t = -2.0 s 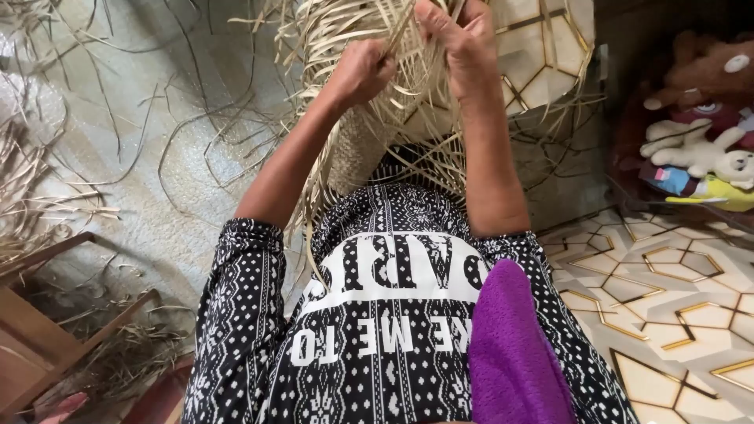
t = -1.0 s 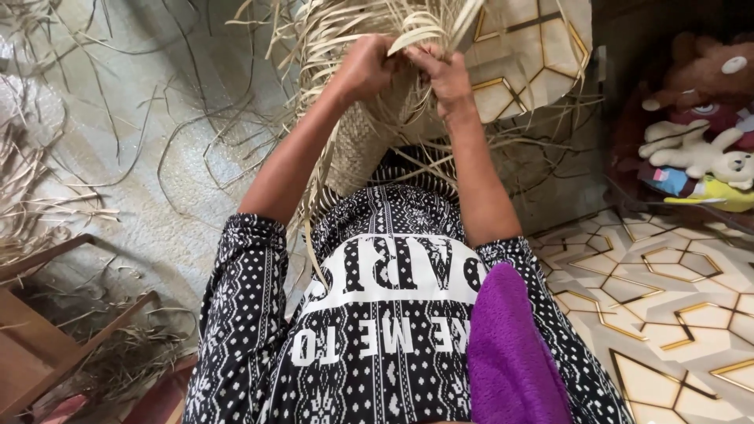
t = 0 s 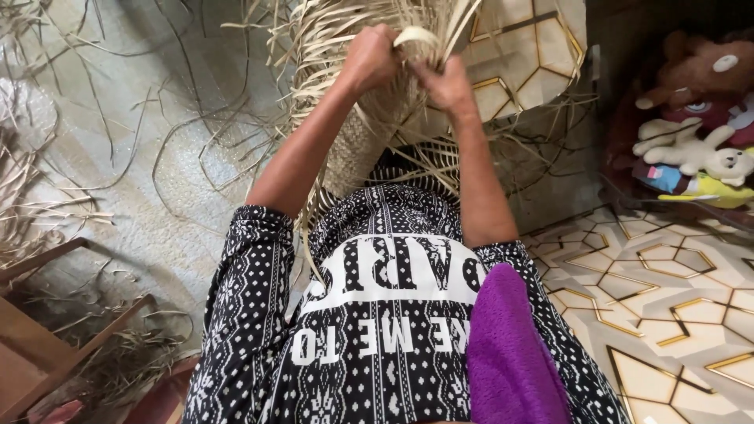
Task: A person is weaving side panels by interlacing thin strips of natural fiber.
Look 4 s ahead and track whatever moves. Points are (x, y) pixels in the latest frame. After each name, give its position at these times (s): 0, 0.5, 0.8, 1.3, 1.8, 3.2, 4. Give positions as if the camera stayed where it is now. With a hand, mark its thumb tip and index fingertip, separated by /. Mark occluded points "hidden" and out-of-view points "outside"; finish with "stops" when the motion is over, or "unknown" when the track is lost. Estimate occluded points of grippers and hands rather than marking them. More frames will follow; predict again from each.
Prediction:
partly woven straw panel with loose fiber strips: (377, 71) (393, 82) (391, 79) (392, 77) (393, 79) (385, 88) (382, 87)
left hand: (397, 52)/(398, 51) (426, 83)/(435, 85) (417, 76)/(417, 88) (407, 71)/(412, 75) (414, 70)/(417, 76) (417, 75)/(420, 72) (422, 76)/(423, 80)
right hand: (409, 58)/(416, 67) (446, 99)/(443, 88) (457, 59)/(460, 31) (426, 97)/(427, 91) (427, 93)/(431, 70) (440, 88)/(442, 76) (447, 80)/(447, 79)

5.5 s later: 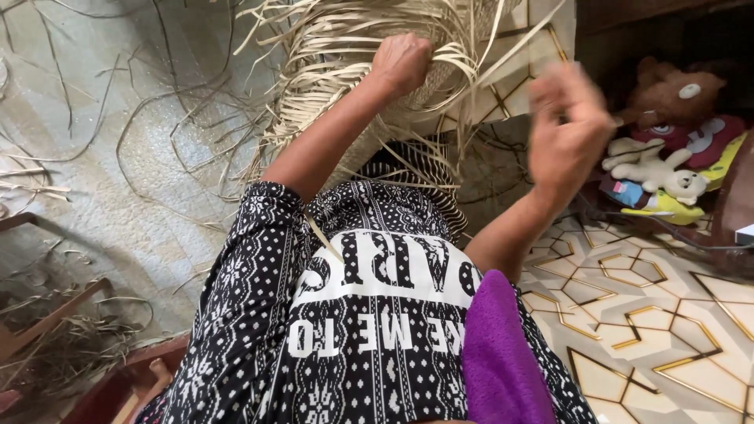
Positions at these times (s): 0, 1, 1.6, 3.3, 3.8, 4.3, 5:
left hand: (420, 50)/(417, 70) (436, 61)/(432, 73) (436, 50)/(428, 70) unknown
right hand: (538, 79)/(545, 66) (478, 218)/(475, 194) (550, 204)/(605, 220) (410, 154)/(414, 149) (411, 148)/(417, 138) (419, 145)/(420, 139) (413, 38)/(410, 28)

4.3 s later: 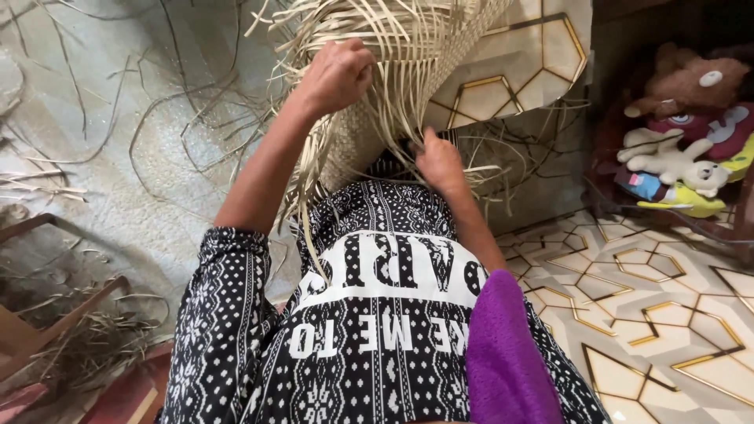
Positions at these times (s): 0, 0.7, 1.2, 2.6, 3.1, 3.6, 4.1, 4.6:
partly woven straw panel with loose fiber strips: (383, 73) (380, 71) (378, 71) (370, 69) (366, 72) (368, 62) (368, 70) (363, 81)
left hand: (363, 64)/(366, 75) (380, 62)/(371, 75) (386, 57)/(385, 68) (431, 59)/(436, 63) (426, 49)/(429, 47) (417, 50)/(414, 65) (193, 58)/(208, 64) (147, 48)/(149, 45)
right hand: (424, 149)/(425, 143) (416, 44)/(412, 34) (442, 48)/(427, 44) (452, 54)/(450, 54) (629, 64)/(609, 78) (433, 50)/(431, 52) (431, 47)/(430, 51) (428, 48)/(426, 37)

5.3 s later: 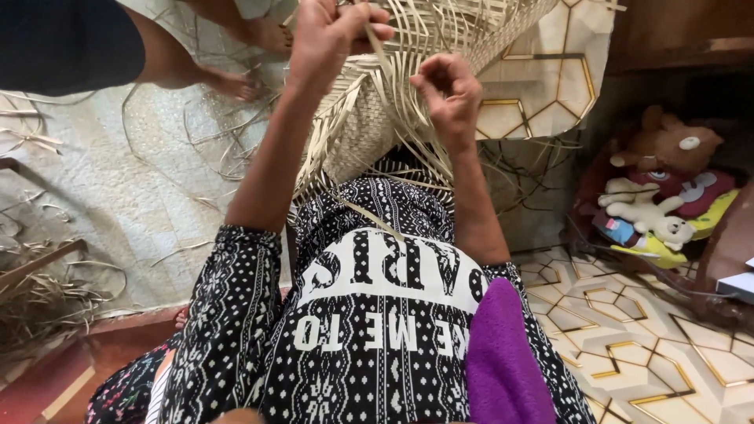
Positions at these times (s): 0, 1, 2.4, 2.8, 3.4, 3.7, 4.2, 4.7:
partly woven straw panel with loose fiber strips: (395, 88) (405, 79) (411, 48) (410, 53) (407, 54) (407, 53) (409, 54) (402, 54)
left hand: (367, 9)/(374, 11) (431, 52)/(429, 40) (447, 56)/(442, 46) (448, 59)/(442, 47) (451, 61)/(443, 50) (448, 61)/(444, 50) (412, 62)/(406, 49) (143, 10)/outside
right hand: (415, 77)/(422, 72) (430, 86)/(432, 70) (454, 72)/(452, 73) (455, 72)/(451, 71) (457, 75)/(451, 75) (456, 73)/(451, 76) (441, 78)/(437, 79) (435, 79)/(434, 75)

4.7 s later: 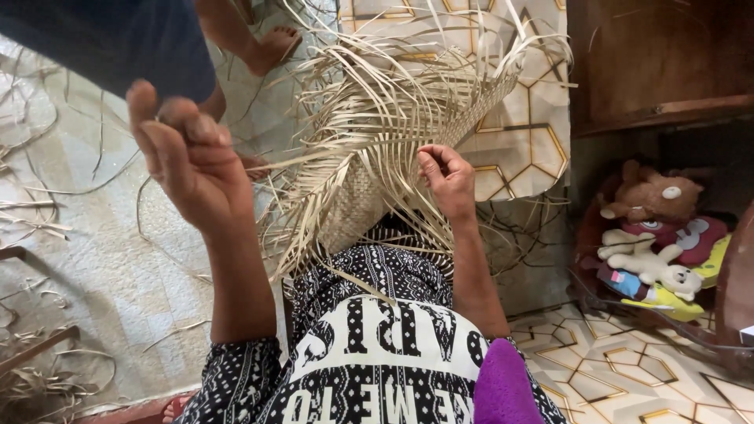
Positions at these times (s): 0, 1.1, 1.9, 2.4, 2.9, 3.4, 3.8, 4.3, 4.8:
left hand: (169, 127)/(154, 90) (421, 144)/(417, 137) (383, 136)/(373, 133) (391, 144)/(377, 146) (384, 137)/(383, 140) (382, 140)/(389, 142) (383, 143)/(388, 146) (391, 147)/(385, 148) (400, 150)/(396, 156)
right hand: (420, 155)/(419, 152) (425, 153)/(424, 152) (410, 173)/(418, 198) (401, 171)/(408, 190) (432, 175)/(431, 169) (402, 124)/(401, 131) (403, 115)/(406, 124) (416, 154)/(419, 157) (398, 160)/(397, 168)

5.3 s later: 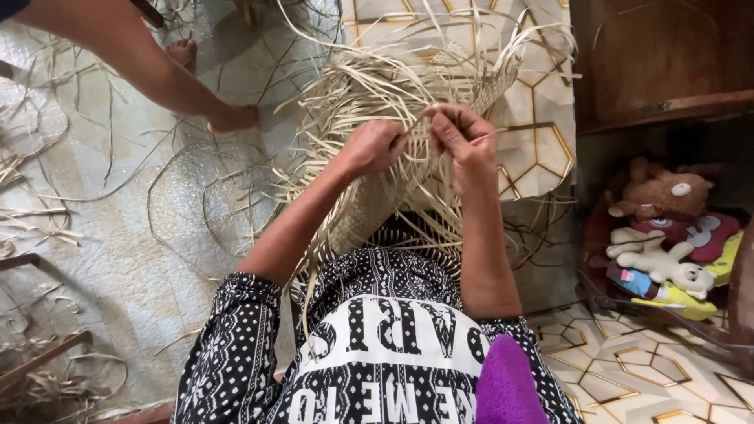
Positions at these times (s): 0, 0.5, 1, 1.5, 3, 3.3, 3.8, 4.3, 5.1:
left hand: (397, 145)/(394, 146) (403, 153)/(407, 154) (402, 144)/(401, 146) (406, 148)/(400, 147) (413, 149)/(407, 150) (413, 152)/(402, 154) (424, 139)/(410, 149) (414, 146)/(411, 149) (410, 145)/(404, 147)
right hand: (431, 116)/(428, 113) (405, 142)/(413, 143) (413, 165)/(417, 174) (427, 116)/(437, 113) (437, 123)/(443, 125) (419, 135)/(423, 139) (426, 153)/(435, 162) (430, 147)/(436, 151) (418, 149)/(422, 151)

